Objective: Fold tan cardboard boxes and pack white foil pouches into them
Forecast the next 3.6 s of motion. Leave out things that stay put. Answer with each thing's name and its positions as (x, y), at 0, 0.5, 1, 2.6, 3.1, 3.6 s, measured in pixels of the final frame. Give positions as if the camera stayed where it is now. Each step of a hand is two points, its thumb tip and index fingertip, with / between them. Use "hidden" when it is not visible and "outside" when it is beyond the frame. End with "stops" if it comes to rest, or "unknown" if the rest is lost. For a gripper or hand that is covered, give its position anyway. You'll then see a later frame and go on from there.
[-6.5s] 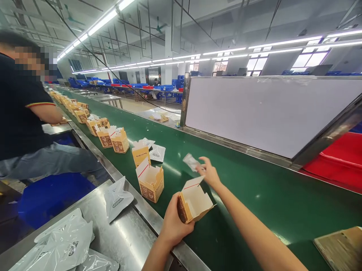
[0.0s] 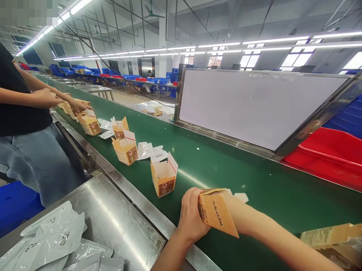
tan cardboard box: (164, 177) (164, 177) (178, 188) (207, 203) (244, 207) (315, 250)
tan cardboard box: (126, 149) (126, 149) (126, 149) (126, 149) (126, 149) (166, 185)
left hand: (210, 214)/(206, 194) (207, 220)/(199, 208) (182, 202)/(171, 182) (202, 209)/(195, 189) (197, 210)/(184, 194) (173, 192)/(155, 185)

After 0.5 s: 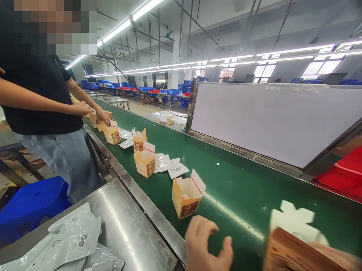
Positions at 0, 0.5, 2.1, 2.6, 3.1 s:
tan cardboard box: (187, 196) (192, 200) (224, 220) (268, 231) outside
tan cardboard box: (145, 161) (145, 161) (145, 161) (145, 161) (182, 195)
left hand: (224, 240)/(215, 224) (195, 216)/(184, 192) (217, 227)/(210, 203) (212, 227)/(199, 207) (186, 204)/(168, 194)

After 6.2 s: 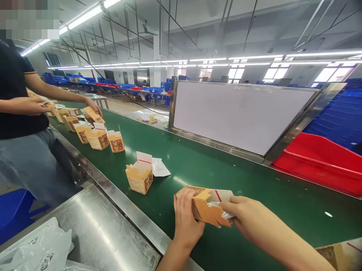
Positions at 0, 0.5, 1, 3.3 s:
tan cardboard box: (140, 175) (140, 175) (148, 183) hidden
tan cardboard box: (117, 142) (117, 142) (117, 142) (144, 155)
left hand: (202, 214)/(197, 194) (213, 228)/(196, 199) (157, 195)/(142, 187) (158, 164)/(140, 154)

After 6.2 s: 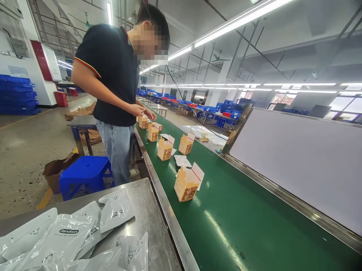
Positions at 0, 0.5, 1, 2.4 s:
tan cardboard box: (188, 182) (197, 187) (207, 205) hidden
tan cardboard box: (165, 148) (165, 148) (165, 148) (185, 166)
white foil pouch: (182, 160) (182, 160) (237, 176) hidden

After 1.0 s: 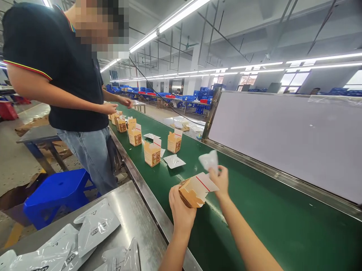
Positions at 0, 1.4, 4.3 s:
tan cardboard box: (152, 152) (165, 161) hidden
tan cardboard box: (135, 135) (135, 135) (239, 201)
left hand: (191, 203)/(181, 187) (172, 171)/(153, 161) (236, 218)/(222, 193)
right hand: (213, 166)/(215, 165) (200, 185)/(203, 174) (328, 208)/(312, 190)

